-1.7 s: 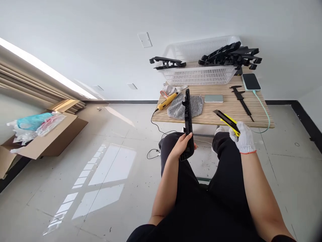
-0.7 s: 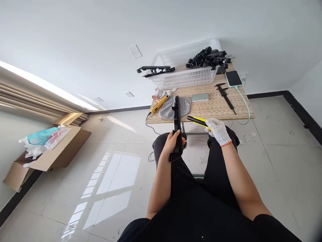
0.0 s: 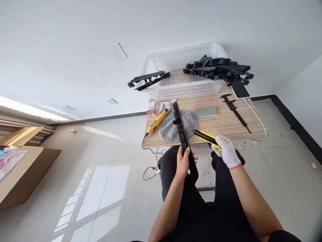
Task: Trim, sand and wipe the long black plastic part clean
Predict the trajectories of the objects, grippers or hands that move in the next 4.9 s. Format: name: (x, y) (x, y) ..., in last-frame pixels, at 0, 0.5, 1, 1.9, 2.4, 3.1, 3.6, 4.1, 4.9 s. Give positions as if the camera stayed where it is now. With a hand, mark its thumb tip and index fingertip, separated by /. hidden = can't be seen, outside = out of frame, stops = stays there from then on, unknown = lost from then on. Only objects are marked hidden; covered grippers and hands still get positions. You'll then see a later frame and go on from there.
long black plastic part: (183, 136) (183, 144) (172, 157) (181, 129) (182, 128) (180, 130) (180, 131) (179, 133) (184, 131)
yellow utility knife: (208, 138) (210, 143) (199, 145) (211, 120) (198, 129) (197, 130) (198, 129) (211, 113) (223, 111)
left hand: (189, 145)/(188, 148) (190, 146)/(186, 144) (175, 154)/(177, 156) (188, 130)/(185, 128) (179, 122)/(183, 125) (176, 126)/(182, 123) (178, 129)/(178, 128) (181, 128)/(180, 128) (190, 134)/(186, 124)
right hand: (213, 137)/(215, 141) (217, 141)/(216, 146) (206, 136)/(206, 135) (218, 120)/(218, 121) (204, 123)/(206, 125) (203, 123)/(204, 126) (202, 125)/(206, 128) (211, 117)/(214, 110) (223, 118)/(227, 107)

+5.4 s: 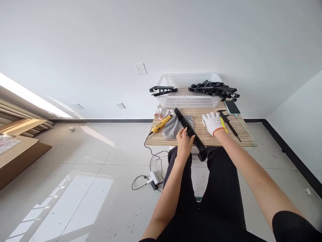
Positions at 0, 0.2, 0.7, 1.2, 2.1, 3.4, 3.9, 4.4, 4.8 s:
green and white sanding block: (201, 117) (201, 116) (200, 113) (202, 121) (212, 139) (200, 150) stops
left hand: (194, 135)/(188, 128) (192, 136)/(187, 129) (200, 156)/(196, 147) (206, 161)/(202, 150) (204, 163)/(202, 152) (198, 164)/(194, 159) stops
right hand: (208, 123)/(203, 116) (205, 120)/(200, 113) (203, 121)/(203, 113) (202, 123)/(203, 116) (214, 146)/(215, 131) (202, 148)/(203, 142) (200, 155)/(201, 141) (204, 147)/(203, 141) (202, 147)/(201, 145)

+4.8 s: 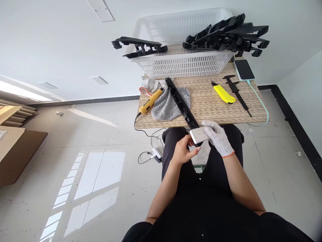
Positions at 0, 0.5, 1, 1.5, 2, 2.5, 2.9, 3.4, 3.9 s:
green and white sanding block: (201, 134) (203, 133) (200, 140) (199, 143) (198, 136) (198, 135) (198, 143) (206, 129) (200, 135)
right hand: (204, 128)/(202, 124) (206, 128)/(205, 122) (204, 131)/(202, 125) (202, 134)/(200, 126) (202, 127)/(199, 122) (203, 126)/(201, 123) (201, 132)/(198, 126) (209, 133)/(208, 128) (203, 132)/(201, 132)

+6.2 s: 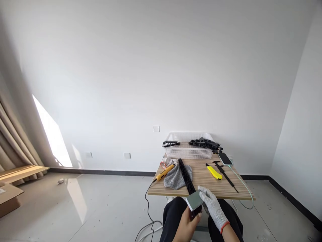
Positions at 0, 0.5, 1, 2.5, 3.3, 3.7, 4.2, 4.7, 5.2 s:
long black plastic part: (189, 183) (186, 179) (183, 176) (177, 160) (176, 160) (176, 160) (176, 160) (177, 162) (178, 163)
green and white sanding block: (195, 200) (197, 202) (194, 195) (190, 162) (191, 166) (192, 164) (193, 164) (192, 163) (193, 157)
right hand: (199, 193)/(197, 189) (202, 190)/(199, 186) (198, 185)/(195, 182) (194, 157)/(193, 158) (194, 160)/(193, 159) (195, 160)/(194, 160) (195, 160)/(194, 159) (194, 163)/(195, 159) (195, 159)/(197, 160)

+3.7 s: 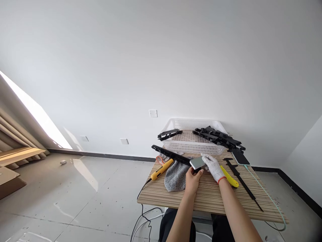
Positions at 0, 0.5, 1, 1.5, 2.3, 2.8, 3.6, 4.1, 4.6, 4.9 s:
long black plastic part: (176, 157) (177, 158) (178, 159) (180, 160) (181, 159) (183, 161) (183, 162) (183, 164) stops
green and white sanding block: (198, 163) (199, 162) (197, 161) (199, 154) (199, 162) (199, 161) (200, 164) (201, 166) (203, 168) (200, 167)
left hand: (205, 169)/(199, 164) (205, 170)/(200, 165) (206, 174)/(196, 170) (195, 165)/(188, 166) (205, 173)/(194, 168) (205, 172)/(192, 166) (190, 164)/(189, 162) (191, 165)/(186, 163) (190, 165)/(184, 165) (191, 166)/(185, 165)
right hand: (201, 159)/(200, 156) (202, 159)/(201, 156) (200, 163)/(201, 156) (202, 157)/(204, 157) (201, 157)/(201, 156) (202, 157)/(202, 158) (202, 158)/(203, 158) stops

